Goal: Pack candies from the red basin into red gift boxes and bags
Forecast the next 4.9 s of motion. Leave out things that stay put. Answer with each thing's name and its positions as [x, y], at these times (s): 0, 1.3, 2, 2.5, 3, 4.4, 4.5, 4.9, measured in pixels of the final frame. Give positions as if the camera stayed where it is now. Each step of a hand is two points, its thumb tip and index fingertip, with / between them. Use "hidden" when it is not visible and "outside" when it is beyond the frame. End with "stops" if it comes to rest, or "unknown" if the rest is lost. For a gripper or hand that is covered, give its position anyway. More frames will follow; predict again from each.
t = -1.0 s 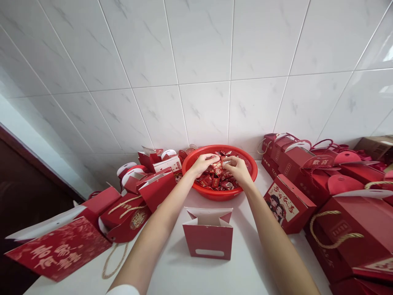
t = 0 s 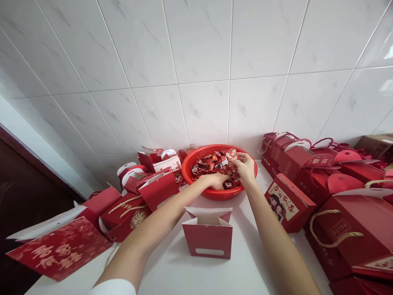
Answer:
left hand: [223, 190]/[231, 184] [208, 164]/[214, 153] [217, 168]/[212, 166] [219, 170]/[214, 163] [221, 169]/[216, 160] [205, 175]/[207, 171] [206, 170]/[207, 171] [207, 160]/[209, 159]
right hand: [231, 158]/[235, 155] [230, 158]/[233, 156] [226, 159]/[231, 157] [224, 161]/[229, 160] [223, 162]/[228, 160] [229, 156]/[232, 156] stops

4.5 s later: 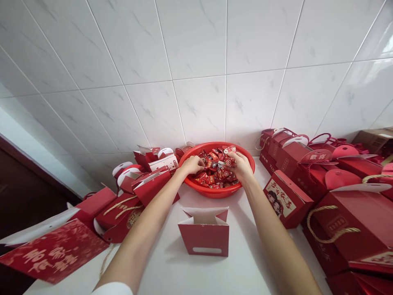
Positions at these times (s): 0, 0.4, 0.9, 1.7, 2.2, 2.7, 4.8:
red gift bag with window: [204, 234] [204, 234] [204, 234] [204, 234] [204, 234] [204, 234] [210, 227]
handful of red wrapped candies: [230, 156] [228, 156] [228, 156] [219, 159] [230, 153] [231, 146] [216, 192]
left hand: [204, 169]/[205, 170] [205, 159]/[207, 157] [207, 155]/[206, 154] [210, 151]/[207, 150] [215, 179]/[214, 178] [213, 172]/[214, 172] [199, 210]/[206, 207]
right hand: [227, 153]/[228, 154] [226, 152]/[226, 153] [225, 153]/[225, 154] [219, 155]/[216, 153] [229, 148]/[231, 150] [233, 139]/[231, 141] [210, 197]/[227, 200]

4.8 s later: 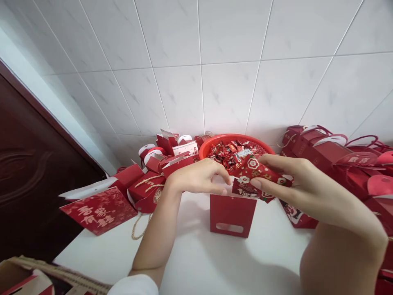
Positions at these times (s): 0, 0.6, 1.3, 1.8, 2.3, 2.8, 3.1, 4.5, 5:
red gift bag with window: [232, 211] [233, 210] [233, 208] [233, 198] [234, 191] [244, 191] [262, 214] hidden hidden
handful of red wrapped candies: [257, 177] [242, 172] [238, 186] [234, 218] [235, 208] [251, 217] [283, 260] hidden hidden
right hand: [252, 180]/[266, 186] [237, 179]/[250, 185] [242, 185]/[236, 190] [253, 173]/[243, 168] [247, 161]/[257, 177] [261, 176]/[263, 177] [292, 200]/[289, 196] outside unknown

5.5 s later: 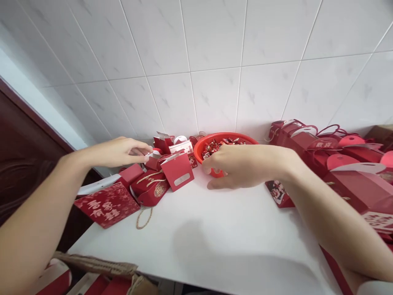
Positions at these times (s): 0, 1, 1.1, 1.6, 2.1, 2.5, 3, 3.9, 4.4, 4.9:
red gift bag with window: [178, 170] [216, 187] [219, 184] [222, 188] stops
left hand: [157, 161]/[155, 157] [212, 161]/[218, 158] [217, 162]/[222, 160] [227, 152]/[227, 156] [224, 172]/[227, 159] [224, 171]/[231, 164] [222, 171]/[231, 166] [222, 154]/[230, 149] [224, 153]/[229, 149] [223, 148]/[223, 144]
right hand: [211, 183]/[222, 179] [229, 139]/[228, 143] [230, 136]/[230, 139] [233, 154]/[234, 153] [237, 144]/[237, 146] [237, 142]/[238, 144] [237, 141]/[238, 143] [241, 137]/[241, 139] stops

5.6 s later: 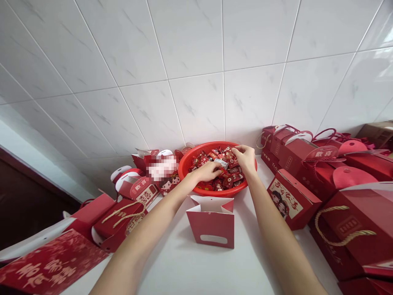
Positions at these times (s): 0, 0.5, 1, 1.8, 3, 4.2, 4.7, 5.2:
handful of red and yellow wrapped candies: [230, 156] [235, 155] [242, 150] [226, 150] [227, 156] [225, 155] [224, 153] [234, 152]
small orange-red wrapped candy: hidden hidden hidden hidden hidden [202, 172] [206, 173] [202, 205]
left hand: [221, 172]/[222, 175] [224, 179]/[227, 182] [217, 159]/[217, 155] [221, 151]/[218, 144] [200, 162]/[199, 155] [207, 176]/[208, 174] [207, 172]/[208, 168] [201, 205]/[202, 207]
right hand: [232, 148]/[232, 150] [234, 143]/[236, 147] [238, 135]/[239, 139] [219, 149]/[220, 147] [220, 156]/[222, 155] [218, 156]/[220, 155] [217, 152]/[219, 151] [226, 146]/[229, 145]

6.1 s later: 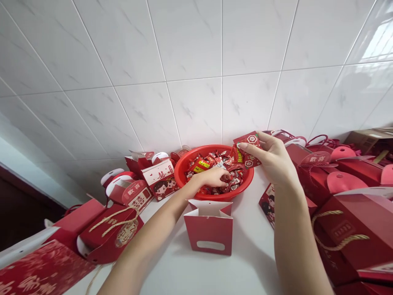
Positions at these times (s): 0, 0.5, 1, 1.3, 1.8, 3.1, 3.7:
handful of red and yellow wrapped candies: [247, 150] [250, 148] [258, 149] [256, 152] [249, 158] [209, 185] [210, 201]
red wrapped candy: [227, 177] [235, 179] [222, 192] [202, 213] [210, 210] hidden hidden
left hand: [225, 185]/[230, 182] [236, 184]/[232, 185] unknown
right hand: [239, 143]/[241, 145] [243, 143]/[246, 145] [250, 141]/[251, 143] [249, 146]/[249, 145] [238, 154]/[245, 155] [204, 191]/[210, 197] [202, 215]/[209, 216]

